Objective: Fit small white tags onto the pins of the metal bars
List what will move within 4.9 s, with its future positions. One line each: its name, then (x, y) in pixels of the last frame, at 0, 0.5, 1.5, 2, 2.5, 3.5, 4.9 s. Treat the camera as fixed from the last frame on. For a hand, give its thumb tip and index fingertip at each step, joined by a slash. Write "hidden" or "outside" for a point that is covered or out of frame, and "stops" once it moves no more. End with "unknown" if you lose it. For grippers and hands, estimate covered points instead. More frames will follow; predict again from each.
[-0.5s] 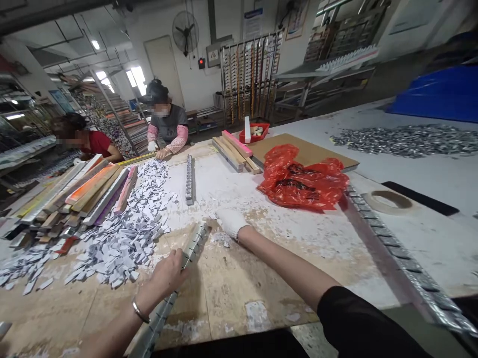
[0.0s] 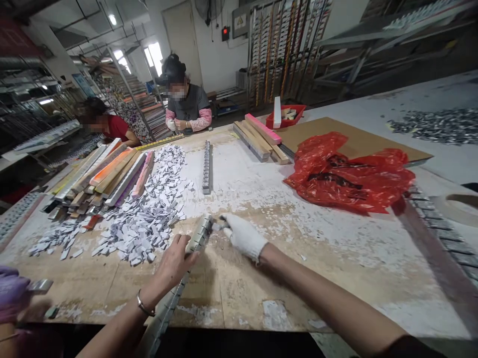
small white-handled hand tool: (226, 230) (223, 275) (217, 226) (219, 230) (222, 233) (218, 258) hidden
small white tag: hidden (211, 266) (210, 220) hidden hidden hidden hidden
small white tag: hidden hidden hidden hidden (172, 207) (208, 249) hidden
left hand: (197, 251)/(193, 244) (210, 264)/(206, 272) (208, 233)/(200, 221) (208, 235)/(204, 231) (178, 217)/(180, 219) (204, 244)/(207, 249) (205, 244)/(201, 239)
right hand: (226, 228)/(220, 219) (219, 269)/(215, 270) (215, 230)/(220, 228) (214, 233)/(216, 229) (221, 235)/(218, 227) (215, 252)/(216, 256) (213, 236)/(214, 236)

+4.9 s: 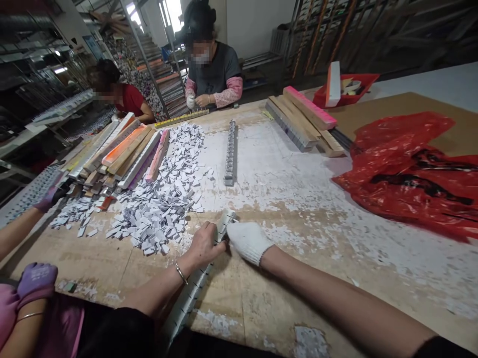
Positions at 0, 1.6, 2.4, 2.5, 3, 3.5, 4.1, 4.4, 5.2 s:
long pale metal bar with pins: (199, 279) (203, 305) (196, 282) (195, 281) (198, 285) (198, 285) (198, 285) (198, 285) (189, 289)
small white-handled hand tool: hidden (249, 295) (241, 262) (240, 259) (237, 247) (229, 273) (239, 300) (230, 277) (233, 257)
small white tag: hidden hidden hidden hidden hidden (222, 266) (222, 294) (221, 267) hidden
left hand: (223, 241)/(218, 236) (233, 288)/(226, 290) (220, 245)/(215, 241) (219, 245)/(215, 240) (199, 207)/(202, 209) (224, 269)/(219, 269) (224, 290)/(217, 290) (217, 264)/(220, 266) (215, 248)/(211, 238)
right hand: (233, 233)/(233, 233) (239, 289)/(244, 303) unknown

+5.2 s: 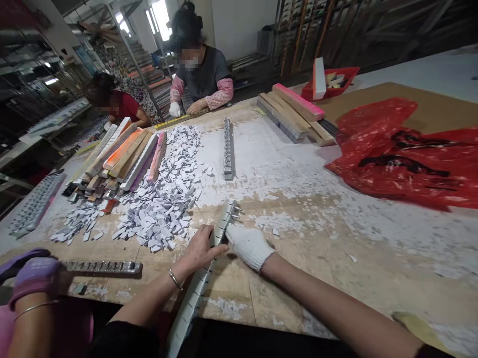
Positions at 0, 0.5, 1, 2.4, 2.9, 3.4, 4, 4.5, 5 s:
long pale metal bar with pins: (200, 274) (225, 290) (225, 290) (204, 275) (206, 268) (208, 264) (219, 273) stops
small white-handled hand tool: (238, 247) (239, 238) (233, 261) hidden hidden hidden (235, 262) (252, 281) (253, 293)
small white tag: hidden hidden hidden hidden hidden hidden (227, 248) (236, 270) (235, 288)
left hand: (220, 240)/(215, 231) (187, 203)/(190, 206) (226, 259)/(222, 262) (219, 246)/(213, 242) (219, 247)/(215, 242) (218, 240)/(214, 235) (223, 244)/(220, 242) (236, 269)/(231, 273) (237, 278)/(228, 285)
right hand: (229, 237)/(231, 235) (241, 243)/(236, 229) (234, 261)/(224, 254) (236, 244)/(236, 245) (236, 245)/(237, 247) unknown

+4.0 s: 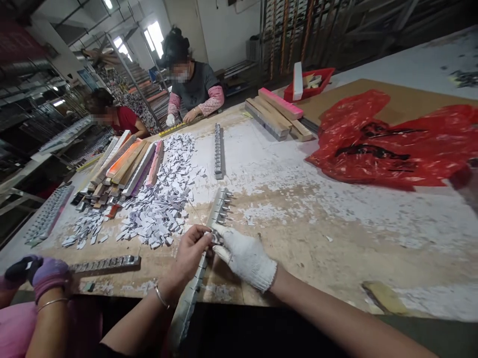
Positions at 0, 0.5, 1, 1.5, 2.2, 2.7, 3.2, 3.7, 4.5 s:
long pale metal bar with pins: (200, 258) (200, 258) (200, 258) (200, 257) (207, 250) (207, 250) (207, 250) (206, 251) (211, 242)
small white-handled hand tool: (222, 249) (237, 264) (236, 273) (226, 237) (230, 230) (222, 252) (241, 281) (228, 238) (233, 231)
small white tag: (214, 237) (222, 255) (220, 269) (221, 230) hidden hidden hidden hidden hidden
small white tag: hidden hidden hidden hidden hidden (215, 241) (225, 277) (222, 231) hidden
left hand: (209, 233)/(208, 232) (220, 252)/(217, 257) (220, 259)/(215, 267) (215, 241)/(208, 230) (187, 220)/(191, 220) (210, 240)/(208, 242) (224, 271)/(221, 274) (214, 240)/(208, 231) (193, 222)/(198, 223)
right hand: (219, 245)/(214, 229) (231, 257)/(226, 257) (226, 267)/(228, 276) (226, 241)/(229, 239) (228, 231)/(226, 223) (218, 250)/(211, 243) (228, 274)/(235, 281) (228, 239)/(231, 239) (230, 232)/(230, 225)

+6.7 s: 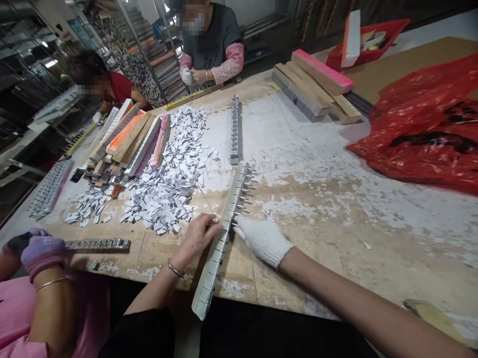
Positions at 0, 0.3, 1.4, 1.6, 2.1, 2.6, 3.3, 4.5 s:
long pale metal bar with pins: (223, 235) (226, 234) (226, 234) (226, 234) (223, 232) (226, 230) (237, 227) (233, 224)
small white-handled hand tool: (238, 229) (248, 235) (256, 275) (260, 291) (239, 240) (241, 244) (245, 251) hidden
small white tag: hidden hidden (240, 266) (242, 286) (233, 231) hidden hidden hidden
left hand: (216, 224)/(216, 219) (187, 208)/(193, 210) (237, 265)/(232, 270) (241, 279)/(234, 281) (227, 241)/(219, 230) (224, 236)/(220, 230) (232, 239)/(232, 241) (232, 240)/(227, 229)
right hand: (237, 229)/(240, 226) (249, 238)/(245, 225) (248, 269)/(247, 273) (248, 280)/(251, 289) (238, 242)/(243, 242) (237, 234)/(240, 234) (243, 252)/(235, 240) (245, 240)/(247, 242)

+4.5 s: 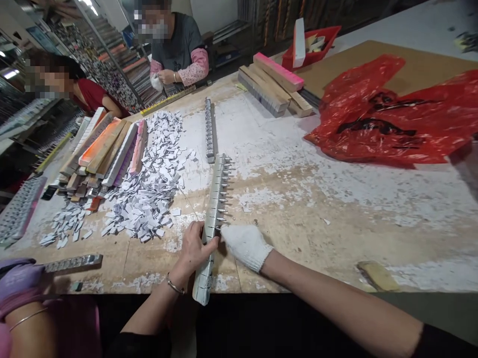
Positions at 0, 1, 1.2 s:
small white-handled hand tool: hidden (225, 242) (228, 265)
small white tag: hidden (187, 216) (215, 256)
left hand: (213, 238)/(208, 228) (189, 222)/(191, 218) (213, 250)/(209, 253)
right hand: (225, 237)/(228, 238) (222, 248)/(216, 229) (220, 258)/(213, 251)

